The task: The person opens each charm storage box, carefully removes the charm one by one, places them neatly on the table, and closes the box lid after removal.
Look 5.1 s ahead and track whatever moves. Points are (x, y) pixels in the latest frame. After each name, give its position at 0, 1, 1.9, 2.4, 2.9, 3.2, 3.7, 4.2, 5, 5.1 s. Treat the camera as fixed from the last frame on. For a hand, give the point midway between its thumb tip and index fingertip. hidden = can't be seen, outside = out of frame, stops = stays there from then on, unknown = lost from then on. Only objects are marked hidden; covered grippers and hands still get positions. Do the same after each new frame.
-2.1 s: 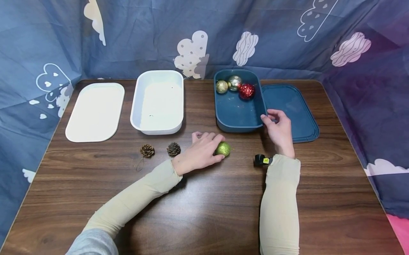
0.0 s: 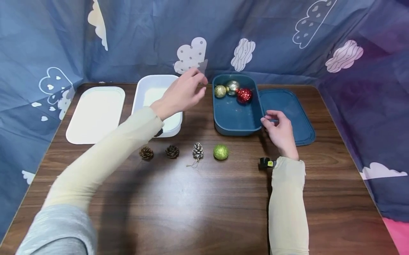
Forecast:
gold glitter ball ornament: (220, 91) (223, 92) (223, 99) (224, 99) (225, 98) (229, 92) (229, 88) (224, 87) stops
left hand: (211, 86) (231, 94) (231, 99) (231, 99) (232, 97) (236, 93) (236, 88) stops

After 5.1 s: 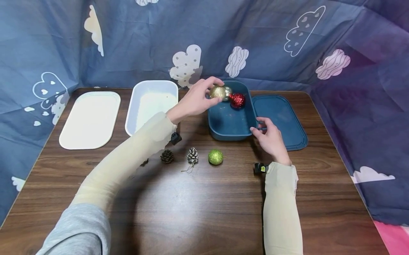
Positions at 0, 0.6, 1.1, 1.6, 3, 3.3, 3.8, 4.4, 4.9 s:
gold glitter ball ornament: (218, 93) (219, 95) (221, 103) (222, 112) (233, 141) (235, 145) (237, 149) (239, 154) (240, 156)
left hand: (229, 92) (227, 94) (228, 102) (229, 113) (242, 142) (244, 145) (246, 151) (247, 155) (246, 158)

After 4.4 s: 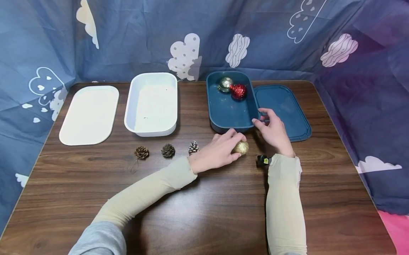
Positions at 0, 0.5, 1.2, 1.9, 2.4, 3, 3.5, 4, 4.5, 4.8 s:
left hand: (249, 148) (248, 151) (251, 152) (252, 152) (251, 152) (251, 148) (223, 110) (216, 103) (218, 108) (218, 107)
right hand: (263, 113) (263, 114) (263, 113) (263, 114) (263, 114) (263, 114) (263, 114) (264, 114) (264, 102) (254, 92)

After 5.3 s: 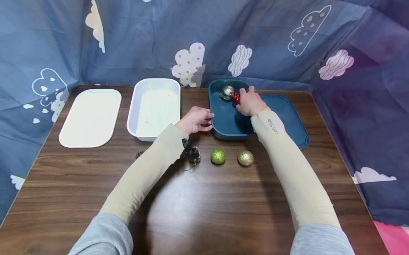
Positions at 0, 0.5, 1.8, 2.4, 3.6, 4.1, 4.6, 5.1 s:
red textured ball ornament: (237, 98) (234, 98) (233, 113) (236, 116) (261, 116) (280, 130) (284, 148) (281, 157)
right hand: (245, 98) (241, 102) (241, 113) (242, 118) (265, 114) (282, 129) (287, 147) (284, 156)

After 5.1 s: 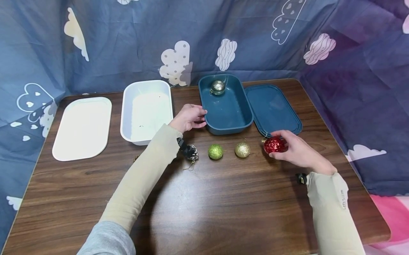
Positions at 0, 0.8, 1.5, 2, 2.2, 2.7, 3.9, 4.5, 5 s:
red textured ball ornament: (274, 146) (270, 147) (265, 147) stops
right hand: (277, 144) (273, 148) (269, 146) (269, 145) (269, 144) (270, 144) (275, 139) (274, 114) (248, 97)

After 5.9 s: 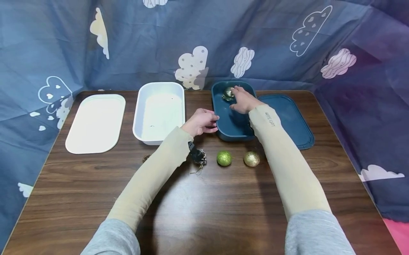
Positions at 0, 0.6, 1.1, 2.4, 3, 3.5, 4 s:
shiny silver ball ornament: (229, 94) (230, 96) (229, 99) (229, 115) (232, 120) (235, 124) (239, 123)
right hand: (237, 97) (237, 97) (237, 98) (237, 114) (238, 120) (241, 124) (245, 124)

